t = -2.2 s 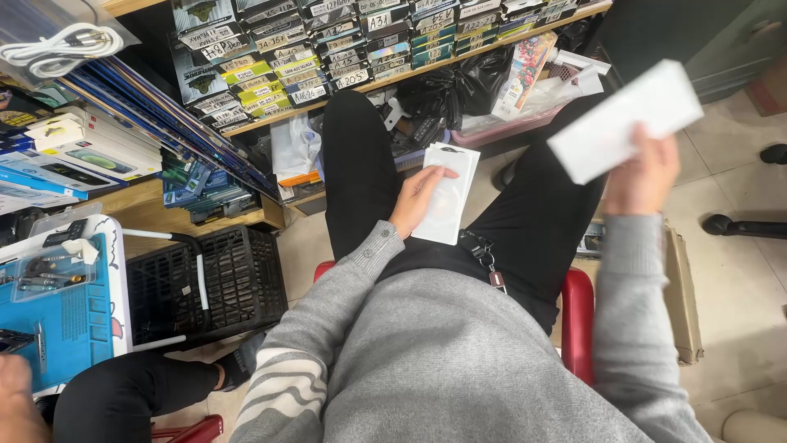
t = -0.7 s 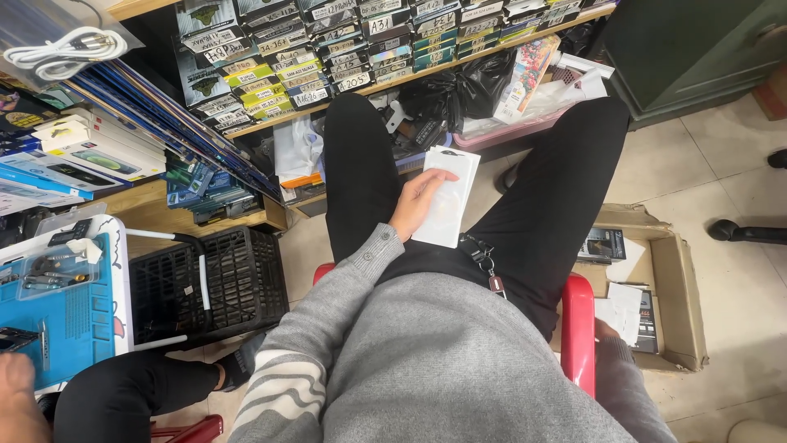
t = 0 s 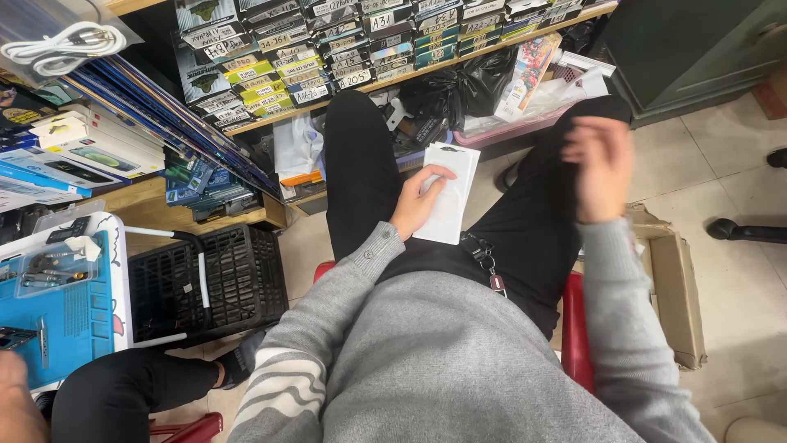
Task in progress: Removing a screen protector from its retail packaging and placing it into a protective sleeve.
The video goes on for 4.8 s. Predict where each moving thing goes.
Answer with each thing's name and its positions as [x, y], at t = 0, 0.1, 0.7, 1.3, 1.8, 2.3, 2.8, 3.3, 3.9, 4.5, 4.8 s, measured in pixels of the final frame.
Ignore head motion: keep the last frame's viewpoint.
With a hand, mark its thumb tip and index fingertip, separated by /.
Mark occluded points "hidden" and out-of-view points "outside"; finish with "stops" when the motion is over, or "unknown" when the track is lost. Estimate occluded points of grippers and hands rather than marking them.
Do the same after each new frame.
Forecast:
stack of white sleeves: [445, 194] [444, 194] [444, 195] [438, 220] [441, 211] stops
white paper sleeve: [446, 194] [445, 195] [449, 198] [457, 182] [458, 196] [457, 198] [458, 197] [462, 198] [459, 193] stops
black HD Glass screen protector: hidden hidden hidden hidden hidden hidden hidden [483, 147] [487, 139] [503, 126] [517, 122]
left hand: [441, 179]/[455, 176] [441, 179]/[452, 175] [449, 176]/[452, 164] [464, 182]/[453, 168] [472, 186]/[458, 175] [470, 189]/[460, 176] [470, 192]/[463, 180] [470, 190]/[462, 179] [464, 182]/[460, 198] stops
right hand: [584, 136]/[581, 125] [504, 132]/[504, 123] [475, 156]/[477, 144] [485, 142]/[482, 136] [483, 152]/[478, 154] [482, 154]/[478, 156] [482, 151]/[482, 154] [498, 134]/[490, 138] [489, 142]/[485, 145] [507, 130]/[499, 144] [537, 118]/[521, 131]

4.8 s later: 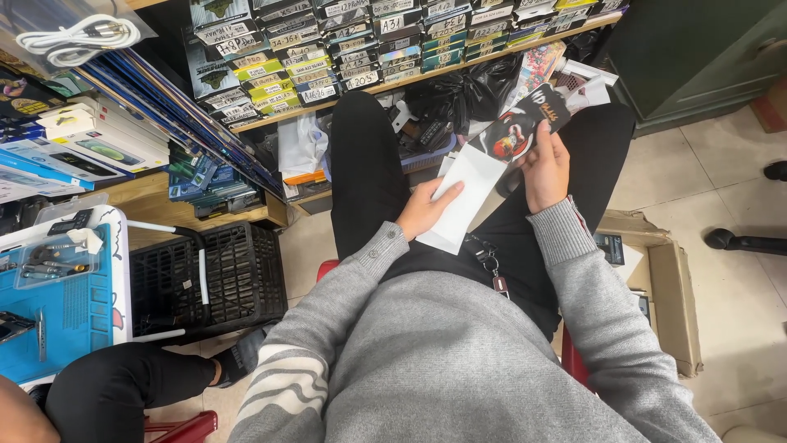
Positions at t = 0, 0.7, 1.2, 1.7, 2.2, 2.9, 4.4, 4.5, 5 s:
white paper sleeve: [465, 193] [458, 204] [457, 210] stops
black HD Glass screen protector: [523, 126] [497, 142] [485, 150] [473, 144] [473, 142] [483, 154] [475, 146] [473, 144] [482, 151]
right hand: [543, 122]/[527, 134] [515, 133]/[506, 143] [494, 139]/[506, 120] [480, 154]/[473, 133] [470, 173]/[452, 164] [505, 141]/[505, 113] [470, 172]/[455, 160] [464, 182]/[448, 170] [501, 141]/[493, 118]

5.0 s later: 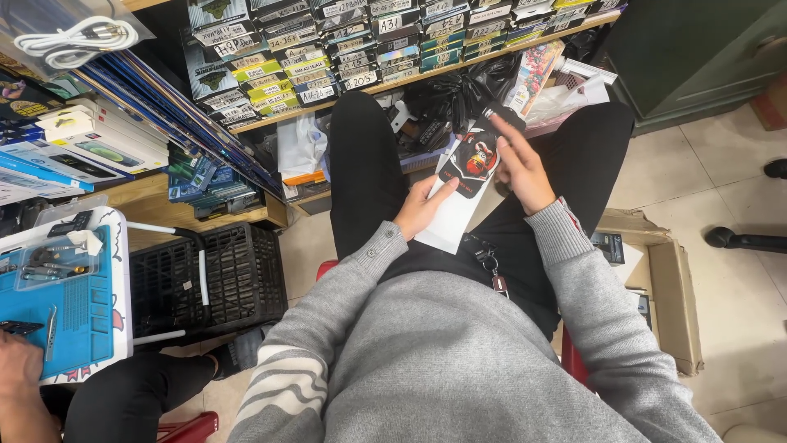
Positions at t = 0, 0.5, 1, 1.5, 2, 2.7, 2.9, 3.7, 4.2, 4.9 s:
white paper sleeve: [455, 212] [451, 208] [446, 203] [451, 209] [451, 208] [442, 201] [442, 202] [453, 210] [451, 208] [456, 214]
black HD Glass screen protector: [481, 150] [470, 143] [461, 138] [473, 145] [472, 143] [456, 128] [455, 129] [476, 147] [472, 143] [482, 155]
left hand: [463, 179]/[461, 195] [462, 172]/[460, 190] [453, 167]/[454, 183] [464, 172]/[462, 191] [463, 171]/[460, 190] [445, 164]/[449, 178] [448, 161]/[452, 178] [465, 174]/[463, 192] [456, 176]/[455, 191] [465, 180]/[462, 196]
right hand: [500, 140]/[492, 117] [478, 154]/[468, 131] [473, 167]/[457, 165] [509, 139]/[511, 110] [507, 140]/[513, 108] [453, 186]/[437, 169] [463, 185]/[445, 176] [501, 143]/[503, 113] [464, 181]/[448, 170] [500, 142]/[509, 109]

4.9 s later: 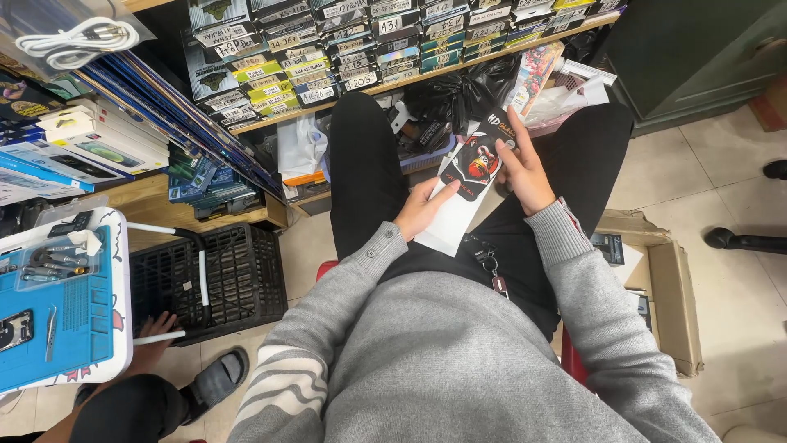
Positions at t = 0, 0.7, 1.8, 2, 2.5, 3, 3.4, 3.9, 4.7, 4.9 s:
black HD Glass screen protector: [482, 155] [479, 150] [479, 151] [478, 149] [481, 149] [482, 155] [474, 146] [474, 144] [476, 148] [469, 143]
right hand: [500, 142]/[509, 110] [460, 185]/[443, 170] [479, 159]/[471, 132] [467, 174]/[452, 154] [474, 163]/[457, 155] [506, 138]/[514, 107] [473, 161]/[463, 136] [470, 166]/[454, 161] [492, 149]/[489, 122] [470, 167]/[458, 145]

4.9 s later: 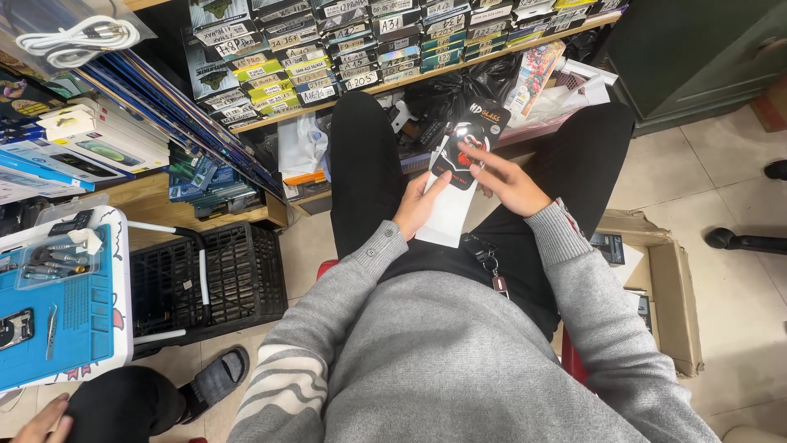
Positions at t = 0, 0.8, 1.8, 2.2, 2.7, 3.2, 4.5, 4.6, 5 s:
black HD Glass screen protector: [470, 143] [476, 146] [464, 138] [473, 144] [477, 147] [480, 150] [484, 148] [482, 154] [497, 144]
left hand: [461, 170]/[460, 187] [465, 173]/[463, 191] [451, 171]/[453, 185] [463, 173]/[462, 190] [464, 176]/[463, 193] [461, 179]/[462, 194] [460, 170]/[467, 186] [456, 169]/[462, 171] [453, 178]/[458, 180]
right hand: [471, 166]/[459, 145] [504, 140]/[495, 123] [464, 184]/[449, 167] [495, 146]/[487, 126] [471, 167]/[466, 133] [471, 167]/[455, 152] [490, 154]/[488, 147] [487, 155]/[485, 150] [501, 138]/[498, 130]

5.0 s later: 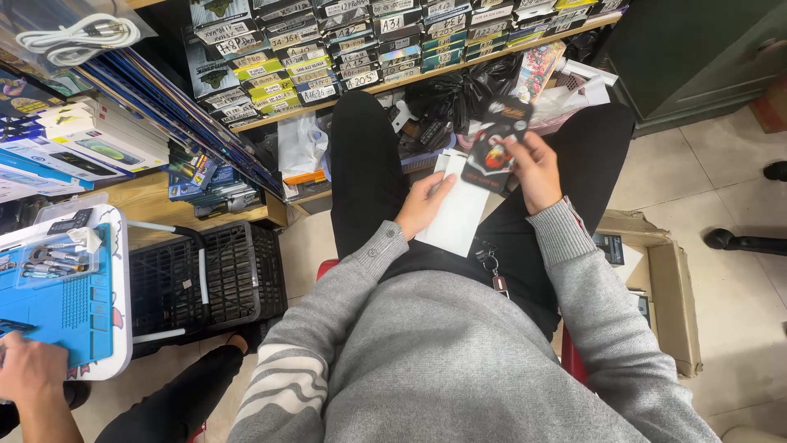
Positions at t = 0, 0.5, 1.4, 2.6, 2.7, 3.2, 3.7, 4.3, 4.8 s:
stack of white sleeves: [445, 209] [446, 209] [446, 209] [445, 209] [445, 209] [444, 207] [443, 202] [443, 227] [442, 226]
white paper sleeve: [459, 209] [462, 209] [460, 207] [461, 207] [461, 207] [456, 203] [458, 198] [468, 180] [475, 167]
black HD Glass screen protector: [498, 144] [512, 125] [518, 121] [483, 144] [481, 146] [471, 155] hidden hidden hidden
right hand: [501, 138]/[498, 130] [517, 133]/[524, 122] [525, 128]/[534, 113] [498, 148]/[504, 123] [496, 148]/[500, 128] [488, 156]/[483, 147] [478, 168]/[476, 147] [486, 154]/[486, 135] [470, 174]/[474, 156]

